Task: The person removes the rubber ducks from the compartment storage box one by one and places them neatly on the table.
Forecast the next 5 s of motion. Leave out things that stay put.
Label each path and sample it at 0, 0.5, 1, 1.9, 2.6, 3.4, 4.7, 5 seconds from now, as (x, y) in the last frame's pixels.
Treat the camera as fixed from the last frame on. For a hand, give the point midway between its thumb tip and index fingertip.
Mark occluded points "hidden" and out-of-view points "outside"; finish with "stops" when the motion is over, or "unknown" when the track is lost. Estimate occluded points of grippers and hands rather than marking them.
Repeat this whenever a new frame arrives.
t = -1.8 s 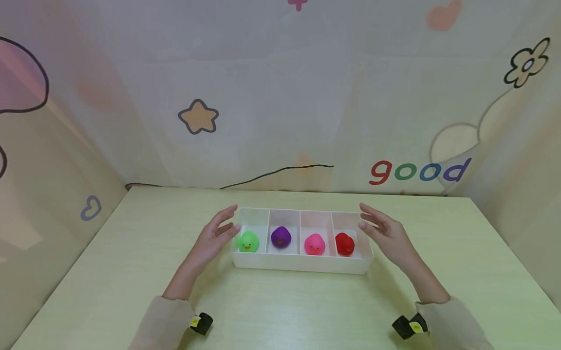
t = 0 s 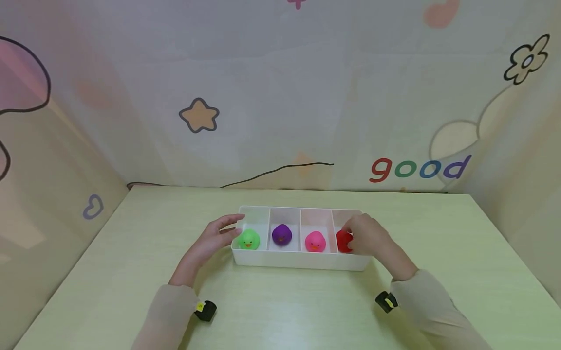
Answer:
red rubber duck: (345, 241) (343, 241) (342, 240) (347, 222) (361, 204) (371, 200) (368, 207) (368, 207)
right hand: (342, 237) (343, 239) (341, 238) (349, 220) (363, 201) (372, 195) (369, 203) (369, 202)

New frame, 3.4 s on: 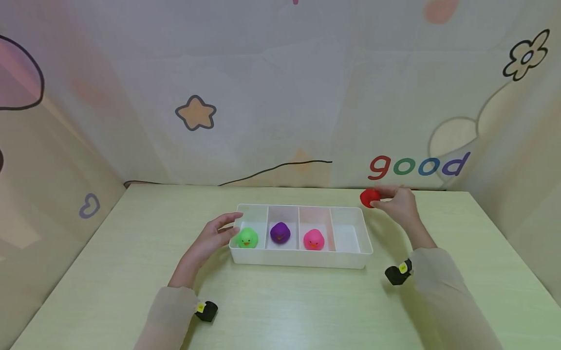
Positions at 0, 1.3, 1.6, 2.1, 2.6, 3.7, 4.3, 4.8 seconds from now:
right hand: (370, 193) (368, 201) (368, 200) (370, 200) (360, 205) (323, 225) (311, 232) (310, 238)

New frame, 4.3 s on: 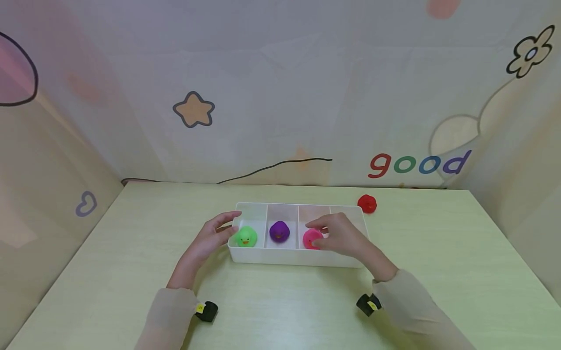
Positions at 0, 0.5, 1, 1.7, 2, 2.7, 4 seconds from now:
pink rubber duck: (312, 239) (311, 238) (310, 239) (313, 231) (316, 227) (340, 212) (389, 198)
right hand: (310, 231) (310, 237) (311, 239) (310, 230) (314, 225) (342, 211) (385, 194)

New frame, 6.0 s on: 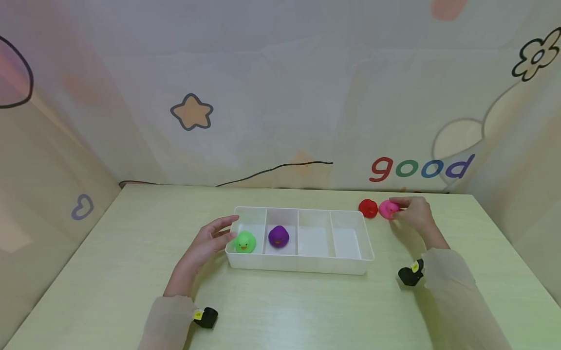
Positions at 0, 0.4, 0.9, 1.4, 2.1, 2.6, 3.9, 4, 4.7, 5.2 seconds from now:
right hand: (386, 205) (385, 204) (387, 198) (367, 202) (327, 214) (299, 219) (280, 234) (283, 235) (282, 232) (283, 224)

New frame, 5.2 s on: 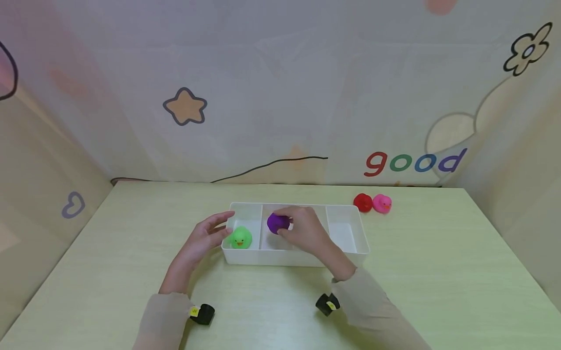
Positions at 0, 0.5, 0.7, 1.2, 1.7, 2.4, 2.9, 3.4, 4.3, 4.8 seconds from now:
purple rubber duck: (278, 223) (292, 219) (296, 218) (315, 218) (338, 214) (375, 207) (391, 205) (402, 202) stops
right hand: (279, 220) (293, 216) (300, 217) (316, 216) (339, 211) (374, 204) (389, 200) (398, 197) stops

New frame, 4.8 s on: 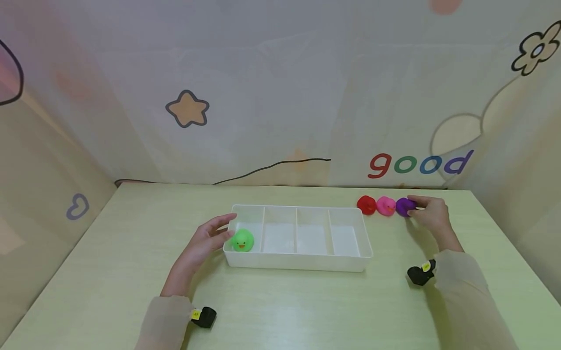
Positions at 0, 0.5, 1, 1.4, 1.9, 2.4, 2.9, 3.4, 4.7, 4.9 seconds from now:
right hand: (402, 202) (404, 203) (406, 202) (391, 200) (361, 208) (329, 216) (291, 217) (260, 219) (247, 238) (246, 237)

